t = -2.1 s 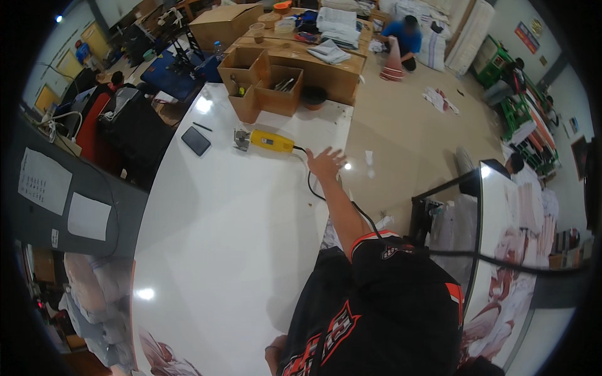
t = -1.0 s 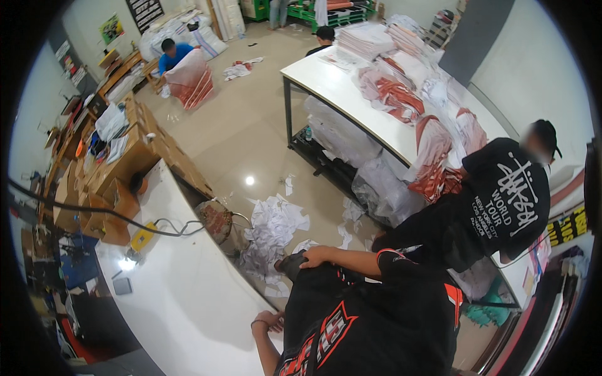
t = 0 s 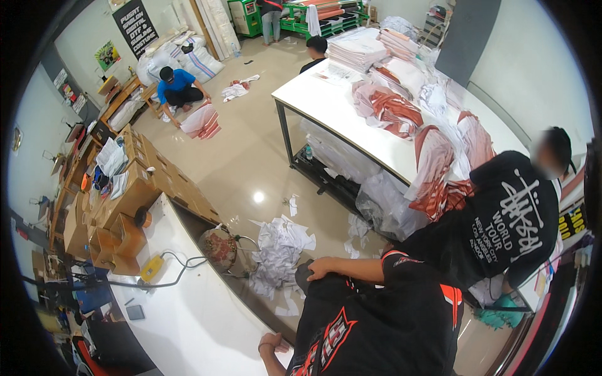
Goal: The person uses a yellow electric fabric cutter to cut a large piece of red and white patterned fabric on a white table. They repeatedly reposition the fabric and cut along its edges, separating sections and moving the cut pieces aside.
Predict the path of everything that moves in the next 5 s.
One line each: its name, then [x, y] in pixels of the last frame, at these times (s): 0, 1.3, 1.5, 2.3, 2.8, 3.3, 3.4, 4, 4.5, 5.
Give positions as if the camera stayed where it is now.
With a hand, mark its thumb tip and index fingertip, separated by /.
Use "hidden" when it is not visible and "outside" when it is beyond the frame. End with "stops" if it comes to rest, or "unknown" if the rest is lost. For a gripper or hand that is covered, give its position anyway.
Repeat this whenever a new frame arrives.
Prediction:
left hand: [280, 333]/[279, 345] [282, 216]/[278, 218] [294, 247]/[292, 253] [298, 300]/[299, 301] [294, 357]/[293, 354] outside outside outside outside outside
right hand: [308, 282]/[312, 271] [341, 214]/[347, 220] [334, 207]/[340, 210] [291, 275]/[289, 271] [262, 326]/[260, 323] [253, 341]/[259, 329] [252, 340]/[258, 328] [250, 340]/[255, 327] outside outside

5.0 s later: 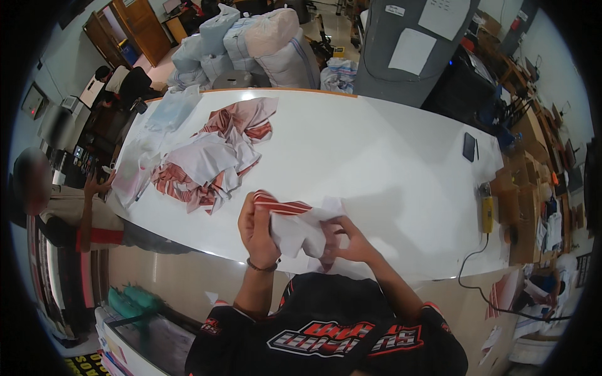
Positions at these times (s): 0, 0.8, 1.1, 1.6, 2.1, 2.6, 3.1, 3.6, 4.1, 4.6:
red and white patterned sleeve panel: [303, 226] [328, 159] [333, 148] [328, 169] [381, 185] [386, 208] [371, 214] [361, 213] [359, 211] [356, 172]
left hand: [266, 200]/[275, 204] [284, 100]/[285, 113] [277, 92]/[287, 92] [261, 69]/[268, 71] [359, 196]/[358, 176] [345, 256]/[344, 230] [359, 222]/[351, 187] [352, 222]/[346, 187] [382, 193]/[383, 169] [370, 152]/[359, 132]
right hand: [329, 245]/[332, 217] [374, 179]/[376, 172] [401, 186]/[402, 175] [395, 209]/[391, 203] [402, 227]/[404, 234] [398, 253]/[399, 257] [423, 238]/[424, 240] [435, 199]/[437, 196] [421, 271]/[421, 264] [410, 262]/[413, 255]

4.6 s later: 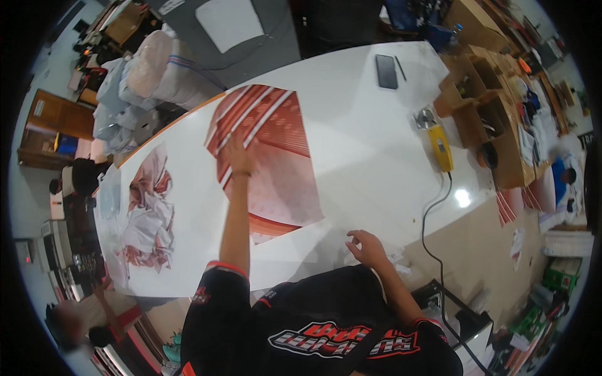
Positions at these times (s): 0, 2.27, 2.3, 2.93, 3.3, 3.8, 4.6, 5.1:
red and white patterned sleeve panel: [268, 162] [317, 145] [316, 146] [319, 141] stops
large red and white patterned fabric panel: hidden hidden hidden hidden hidden hidden [162, 239] [140, 261]
left hand: [258, 145]/[239, 131] [238, 217]/[231, 215] [236, 217]/[230, 216] [230, 215]/[227, 221] [231, 215]/[227, 220] [236, 213]/[231, 216] [157, 237]/[154, 245] [145, 256]/[148, 253]
right hand: [348, 245]/[349, 234] [349, 166]/[362, 145] [354, 158]/[368, 138] [375, 75]/[393, 65] [381, 79]/[398, 72] [352, 167]/[363, 148] [300, 222]/[300, 207] [214, 250]/[209, 234]

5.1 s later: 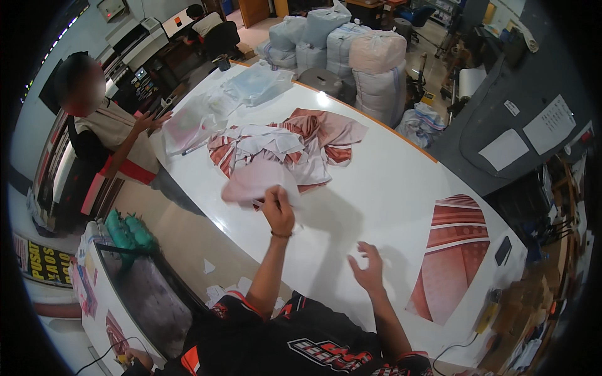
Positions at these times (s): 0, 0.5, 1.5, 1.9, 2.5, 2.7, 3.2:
red and white patterned sleeve panel: [451, 256] [451, 256] [451, 256] [450, 257] [442, 277] [442, 275] [435, 271]
large red and white patterned fabric panel: [262, 183] [339, 238] [361, 254] [350, 241] stops
left hand: [279, 190]/[280, 189] [316, 173]/[315, 174] [300, 208]/[303, 199] [277, 184]/[278, 173] [251, 180]/[251, 168] [254, 180]/[254, 169] [267, 184]/[264, 170]
right hand: [349, 258]/[359, 244] [391, 245]/[389, 229] [345, 303]/[344, 290] [420, 293]/[437, 289] [425, 311]/[438, 308] [444, 289]/[458, 287] [460, 266]/[474, 264]

